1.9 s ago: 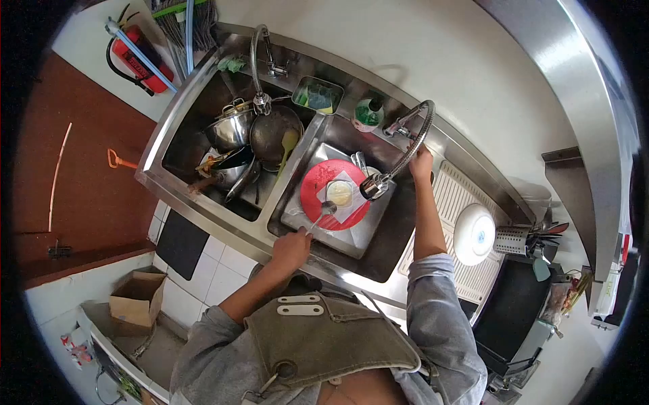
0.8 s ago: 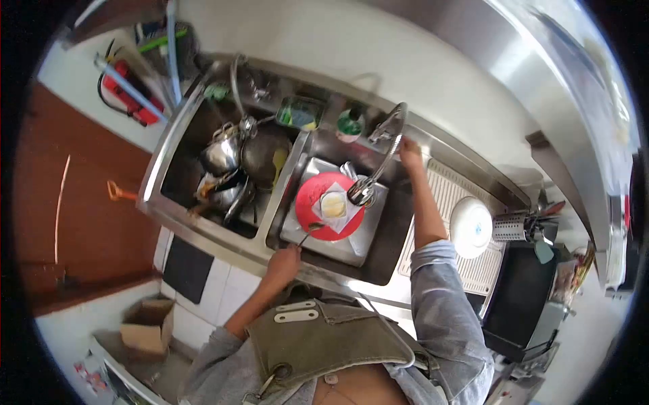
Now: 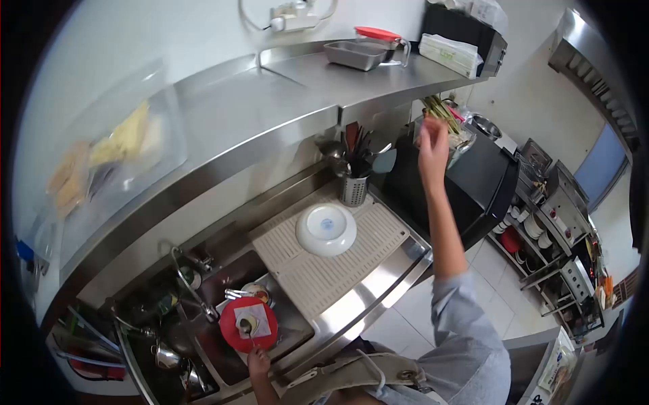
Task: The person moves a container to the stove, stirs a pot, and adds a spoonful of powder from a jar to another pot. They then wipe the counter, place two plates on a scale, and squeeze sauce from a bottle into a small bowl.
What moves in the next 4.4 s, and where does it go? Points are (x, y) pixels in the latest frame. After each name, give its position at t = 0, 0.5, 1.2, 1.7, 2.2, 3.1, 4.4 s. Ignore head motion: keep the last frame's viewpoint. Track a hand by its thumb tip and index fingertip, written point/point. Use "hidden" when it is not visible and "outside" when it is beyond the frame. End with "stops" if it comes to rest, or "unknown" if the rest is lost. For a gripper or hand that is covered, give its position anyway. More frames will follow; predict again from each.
long metal spoon: (249, 334) (268, 347) (346, 286) (493, 289) (518, 272) (603, 262) (608, 254)
glass measuring jug with red lid: (378, 45) (377, 43) (491, 38) (611, 211) (617, 268) (618, 286) (614, 257)
left hand: (253, 345)/(258, 348) (273, 350)/(280, 351) (329, 297)/(329, 304) (486, 285)/(480, 287) (517, 267)/(511, 266) (600, 259)/(599, 261) (608, 260)/(607, 263)
right hand: (422, 128)/(425, 119) (396, 33)/(401, 47) (519, 39)/(519, 53) (622, 217)/(618, 227) (621, 280)/(617, 287) unknown

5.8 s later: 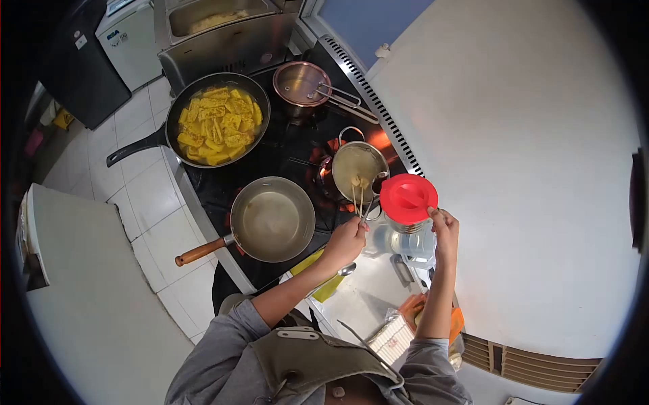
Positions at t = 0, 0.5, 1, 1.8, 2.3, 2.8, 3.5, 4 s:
long metal spoon: (372, 199) (371, 198) (370, 187) (374, 189) (370, 190) (369, 185) (372, 191) (373, 190)
left hand: (362, 224)/(363, 229) (362, 221)/(363, 227) (361, 204)/(368, 207) (364, 212)/(366, 214) (360, 213)/(364, 216) (360, 205)/(369, 208) (361, 212)/(366, 212) (363, 213)/(368, 215)
right hand: (431, 209)/(432, 221) (434, 207)/(435, 220) (444, 205)/(440, 220) (436, 204)/(437, 219) (432, 202)/(430, 213) (445, 206)/(443, 222) (438, 206)/(438, 221) (433, 202)/(433, 215)

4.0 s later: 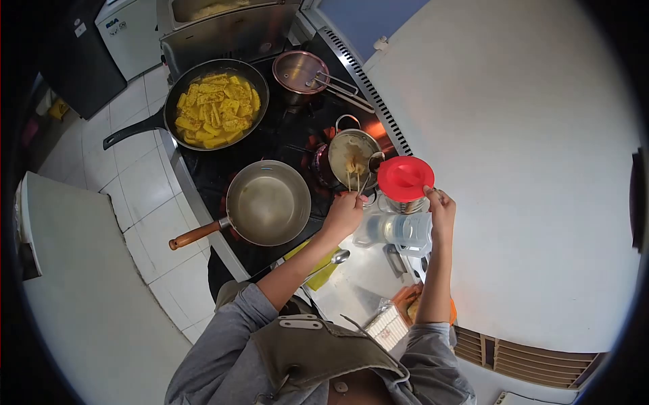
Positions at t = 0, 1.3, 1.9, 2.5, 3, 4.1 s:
long metal spoon: (369, 174) (385, 183) (387, 202) (380, 205) (385, 208) (378, 189)
glass measuring jug with red lid: (405, 182) (378, 265) (360, 290) (348, 296) (361, 304) (361, 304)
left hand: (359, 197)/(363, 199) (365, 200)/(374, 204) (364, 219)/(372, 223) (361, 228)/(370, 229) (383, 232)/(386, 236) (368, 205)/(369, 199)
right hand: (428, 187)/(428, 200) (394, 286)/(389, 286) (375, 313)/(370, 307) (362, 318)/(357, 314) (389, 257)/(371, 254) (391, 190)/(392, 195)

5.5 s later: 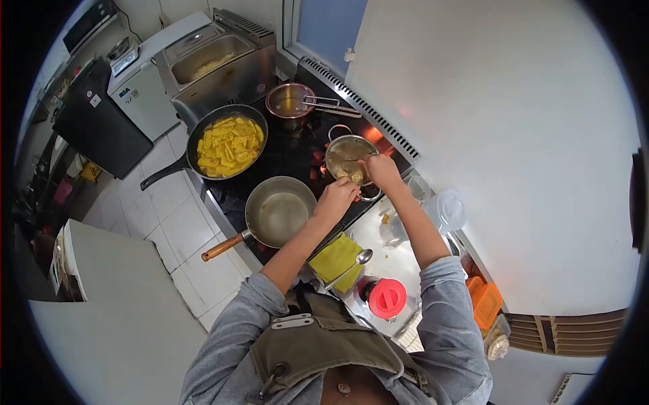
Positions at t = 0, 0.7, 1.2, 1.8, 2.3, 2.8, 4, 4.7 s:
long metal spoon: (354, 161) (371, 166) (361, 158) (374, 157) (372, 172) (369, 175) (365, 152) (374, 173)
wooden skewers with food: (351, 177) (353, 179) (352, 176) (350, 177) (343, 156) (351, 155) (359, 177) (355, 152)
left hand: (357, 192)/(357, 189) (358, 198)/(355, 197) (357, 197)/(355, 196) (356, 195)/(353, 197) (340, 166)/(339, 163) (348, 167)/(346, 164) (367, 194)/(363, 194) (354, 165)/(353, 162)
right hand: (361, 161)/(369, 165) (380, 164)/(387, 169) (363, 156)/(370, 160) (379, 156)/(385, 159) (382, 175)/(388, 180) (373, 175)/(377, 180) (366, 152)/(372, 155) (380, 174)/(383, 178)

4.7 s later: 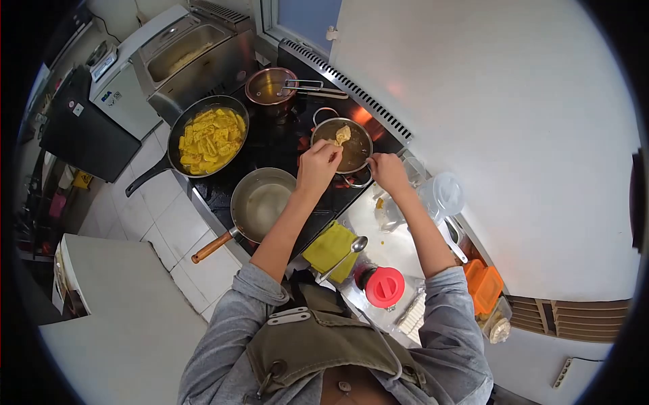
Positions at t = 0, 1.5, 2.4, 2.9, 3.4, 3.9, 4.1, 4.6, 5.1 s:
long metal spoon: (363, 158) (350, 145) (352, 146) (354, 149) (350, 157) (359, 163) (367, 163) (387, 175) (416, 190)
wooden skewers with food: (341, 138) (340, 160) (345, 161) stops
left hand: (340, 153)/(338, 149) (353, 183)/(350, 179) (250, 263)/(251, 250) (188, 250)/(186, 235) (127, 229)/(125, 216) (131, 214)/(128, 201) (133, 212)/(130, 199) (144, 208)/(140, 195) (163, 198)/(159, 185)
right hand: (370, 159)/(374, 164) (366, 147)/(370, 151) (366, 145)/(368, 146) (387, 156)/(382, 155) (383, 163)/(377, 163) (393, 175)/(385, 175) (401, 181)/(392, 180) (418, 192)/(409, 190) (467, 213)/(455, 211)

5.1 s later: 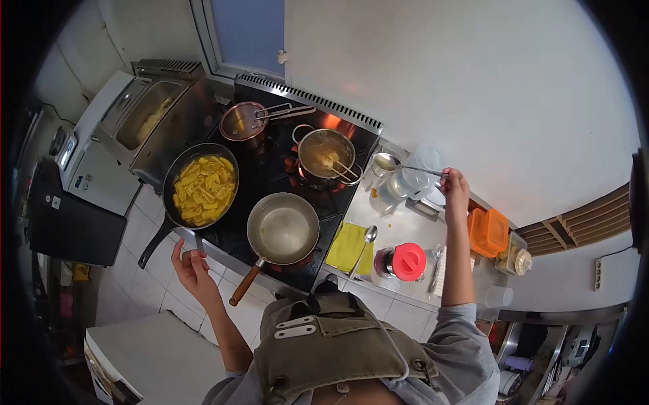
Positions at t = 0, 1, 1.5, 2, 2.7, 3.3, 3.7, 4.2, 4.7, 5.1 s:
long metal spoon: (406, 167) (490, 316) (494, 353) (501, 366) (493, 369) (506, 369) (490, 243) (492, 231) (509, 323) (561, 351)
left hand: (193, 251)/(184, 240) (203, 238)/(194, 225) (196, 246)/(187, 233) (193, 251)/(183, 239) (187, 256)/(177, 244) (185, 256)/(175, 244) (199, 251)/(187, 237) (224, 243)/(212, 228) (250, 254)/(236, 240) (250, 261)/(235, 247)
right hand: (453, 169)/(443, 171) (592, 212)/(579, 232) (607, 225)/(594, 249) (610, 224)/(598, 249) (609, 219)/(595, 246) (609, 227)/(596, 249) (556, 211)/(546, 220) (552, 234)/(539, 238) (594, 275)/(579, 279) (601, 322)/(589, 323)

